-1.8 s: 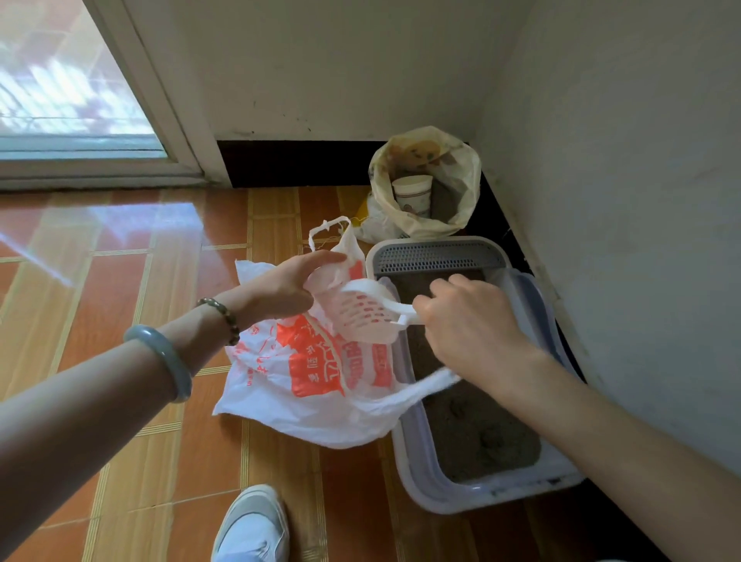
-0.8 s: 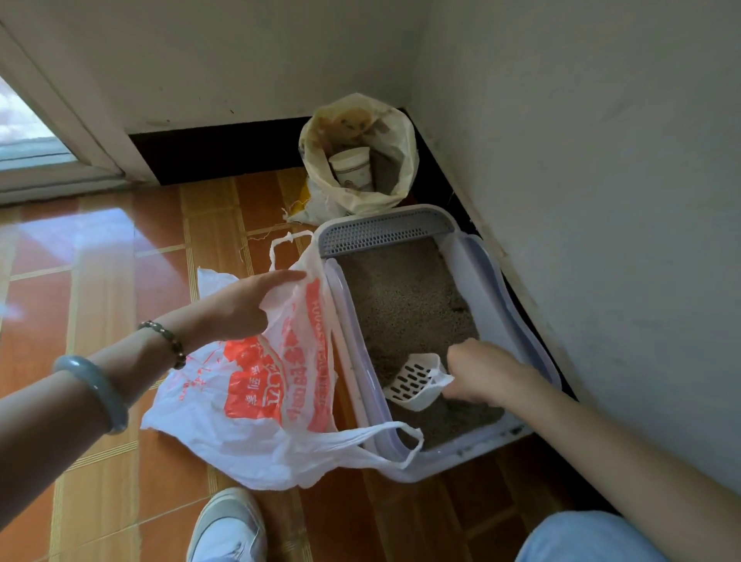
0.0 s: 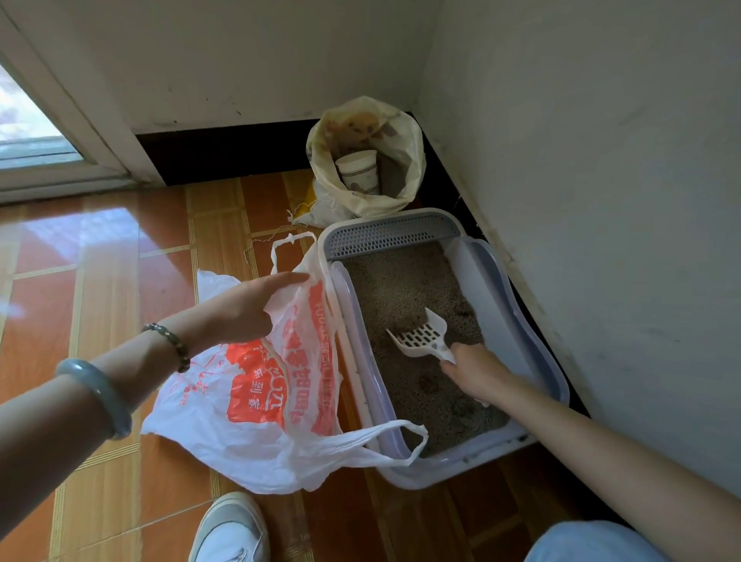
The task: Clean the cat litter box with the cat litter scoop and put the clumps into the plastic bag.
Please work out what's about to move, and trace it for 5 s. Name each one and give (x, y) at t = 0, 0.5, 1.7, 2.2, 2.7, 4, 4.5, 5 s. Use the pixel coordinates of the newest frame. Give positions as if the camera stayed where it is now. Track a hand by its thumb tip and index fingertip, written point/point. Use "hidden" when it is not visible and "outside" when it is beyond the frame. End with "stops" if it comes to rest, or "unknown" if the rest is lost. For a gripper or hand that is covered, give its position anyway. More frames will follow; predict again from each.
white slotted litter scoop: (425, 341) (406, 304) (426, 295) (411, 279) (323, 318) (319, 323) (411, 312) (412, 367)
left hand: (265, 323)/(310, 278) (259, 321)/(305, 274) (261, 315)/(306, 268) (263, 313)/(304, 269) (256, 303)/(293, 258) (249, 310)/(290, 262) (266, 316)/(301, 272) (277, 322)/(313, 276)
right hand: (443, 359)/(451, 365) (425, 339)/(433, 351) (452, 332)/(460, 335) (447, 310)/(453, 316) (366, 319)/(378, 314) (392, 338)/(391, 330) (458, 330)/(474, 340) (436, 382)/(444, 384)

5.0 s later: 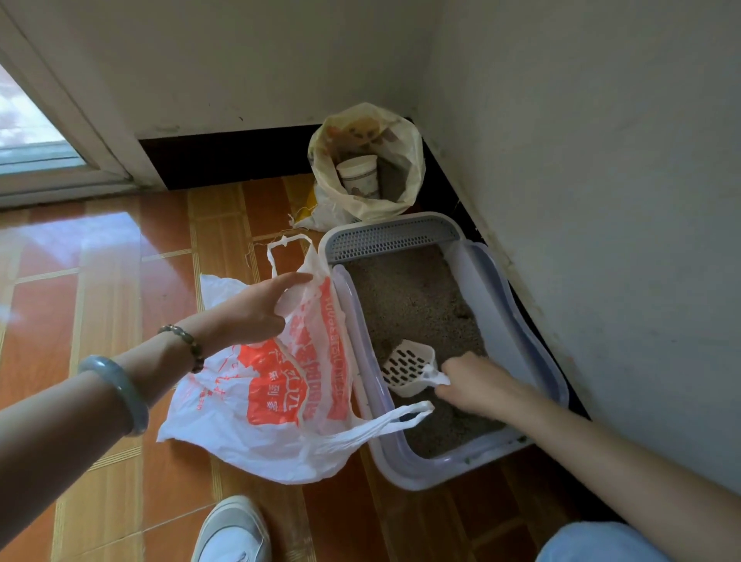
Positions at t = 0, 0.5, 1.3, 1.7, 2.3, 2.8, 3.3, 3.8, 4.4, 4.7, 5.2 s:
white slotted litter scoop: (413, 369) (399, 340) (427, 300) (437, 283) (444, 270) (442, 278) (436, 283) (381, 282) (292, 305) (357, 277) (474, 398)
white plastic bag with red print: (273, 382) (272, 383) (272, 380) (274, 385) (271, 382) (272, 382) (272, 380) (270, 381) (249, 375) (255, 379) (274, 397)
left hand: (280, 325)/(315, 279) (276, 324)/(312, 277) (275, 318)/(310, 273) (280, 322)/(316, 278) (275, 321)/(312, 274) (271, 319)/(311, 274) (271, 322)/(310, 279) (265, 321)/(303, 270) (231, 332)/(264, 276) (247, 329)/(285, 274) (281, 335)/(326, 288)
right hand: (437, 383)/(445, 385) (410, 361)/(417, 367) (449, 340)/(453, 346) (464, 323)/(477, 337) (474, 309)/(488, 316) (470, 314)/(479, 326) (466, 318)/(475, 328) (431, 298)/(446, 287) (383, 313)/(379, 295) (409, 288)/(428, 285) (496, 395)/(522, 393)

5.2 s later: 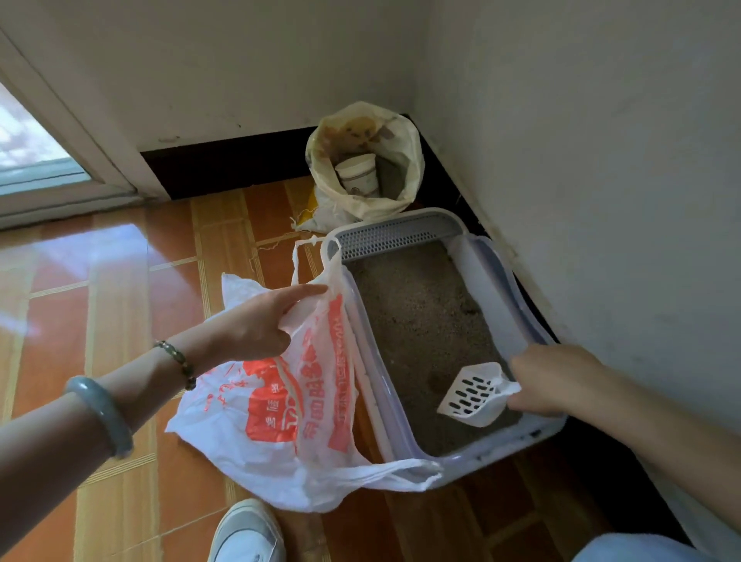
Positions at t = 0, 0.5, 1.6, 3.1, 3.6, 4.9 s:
white slotted litter scoop: (482, 394) (441, 379) (416, 300) (449, 278) (457, 285) (305, 307)
white plastic bag with red print: (280, 400) (277, 401) (273, 390) (279, 385) (277, 384) (269, 366)
left hand: (284, 338)/(328, 289) (287, 341)/(325, 288) (278, 330)/(312, 276) (287, 328)/(318, 275) (284, 327)/(318, 273) (256, 308)/(288, 257)
right hand: (504, 391)/(531, 387) (456, 383)/(467, 390) (438, 326)/(450, 331) (481, 318)/(493, 323) (489, 319)/(503, 325) (374, 304)/(366, 286)

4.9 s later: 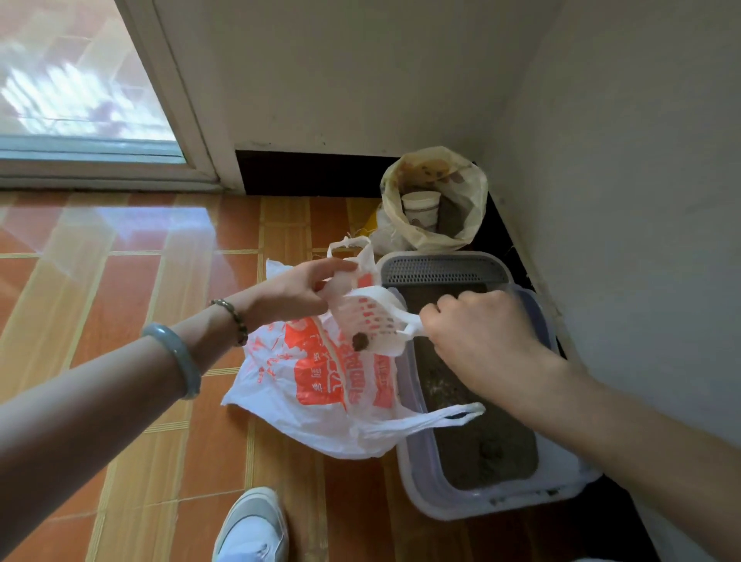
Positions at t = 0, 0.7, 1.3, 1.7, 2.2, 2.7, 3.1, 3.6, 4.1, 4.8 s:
white slotted litter scoop: (376, 321) (468, 318) (524, 465) (517, 452) (513, 447) (446, 376) (431, 350) (464, 346) (476, 336) (487, 332)
white plastic bag with red print: (323, 366) (329, 365) (335, 378) stops
left hand: (326, 311)/(357, 272) (324, 319)/(367, 290) (339, 331)/(383, 305) (339, 330)/(381, 302) (338, 329)/(380, 300) (334, 331)/(376, 300) (334, 333)/(375, 300) stops
right hand: (440, 332)/(434, 314) (518, 340)/(541, 352) (556, 455)/(567, 457) (542, 451)/(557, 455) (543, 452)/(563, 456) (458, 395)/(470, 412) (437, 369)/(442, 380) (487, 385)/(497, 397) (498, 380)/(508, 394) (512, 372)/(525, 387)

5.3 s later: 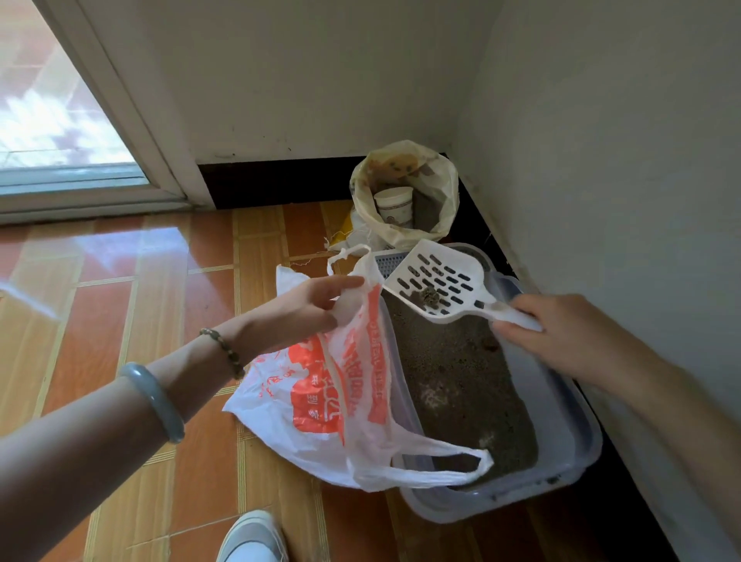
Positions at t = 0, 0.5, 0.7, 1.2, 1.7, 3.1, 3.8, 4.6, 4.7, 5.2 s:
white slotted litter scoop: (449, 287) (350, 319) (339, 318) (403, 301) (494, 386) (477, 330) (476, 328) (486, 323) (480, 320) (401, 340)
white plastic bag with red print: (324, 388) (331, 376) (326, 380) (333, 381) (347, 381) (344, 377) (344, 380) (342, 379) (342, 379) (336, 382)
left hand: (338, 335)/(364, 291) (289, 345)/(323, 294) (282, 349)/(312, 296) (316, 340)/(340, 293) (341, 341)/(374, 297) (345, 330)/(376, 285) (347, 332)/(379, 286) (348, 332)/(379, 288) (350, 333)/(380, 288) (326, 326)/(365, 283)
right hand: (491, 322)/(511, 336) (471, 344)/(449, 326) (456, 327)/(438, 320) (457, 329)/(485, 335) (519, 410)/(521, 415) (497, 360)/(504, 362) (507, 374)/(514, 373) (517, 363)/(527, 360) (516, 362)/(522, 352) (478, 372)/(480, 361)

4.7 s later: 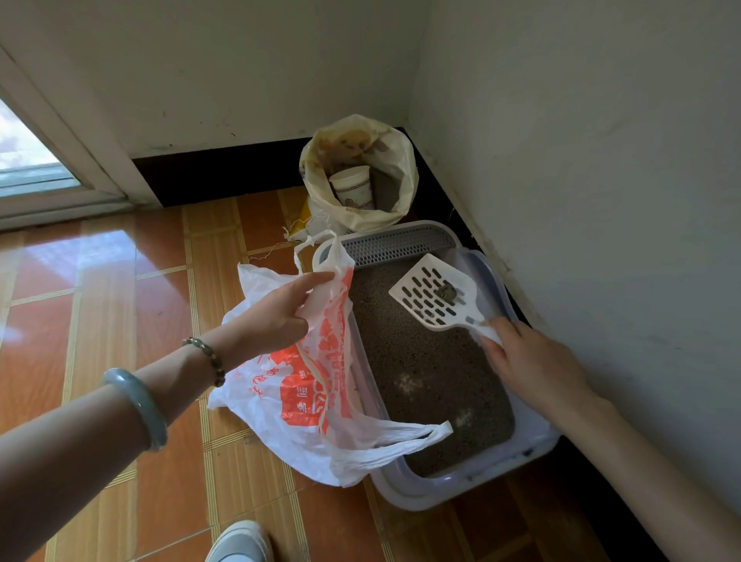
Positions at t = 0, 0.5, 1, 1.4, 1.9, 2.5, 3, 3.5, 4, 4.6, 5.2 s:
white slotted litter scoop: (443, 299) (355, 329) (344, 324) (455, 338) (435, 374) (391, 354) (383, 336) (416, 320) (430, 316) (428, 320) (372, 295)
left hand: (306, 327)/(336, 276) (279, 323)/(318, 272) (279, 330)/(316, 279) (288, 333)/(326, 288) (295, 339)/(338, 291) (292, 336)/(333, 286) (289, 331)/(328, 283) (288, 331)/(324, 281) (286, 325)/(322, 275) (277, 326)/(315, 277) (269, 330)/(309, 276)
right hand: (482, 339)/(488, 328) (439, 354)/(438, 344) (429, 330)/(425, 339) (506, 353)/(532, 365) (468, 379)/(471, 378) (406, 369)/(406, 371) (392, 358)/(399, 367) (438, 361)/(444, 364) (461, 358)/(464, 356) (460, 359)/(463, 351) (424, 332)/(435, 321)

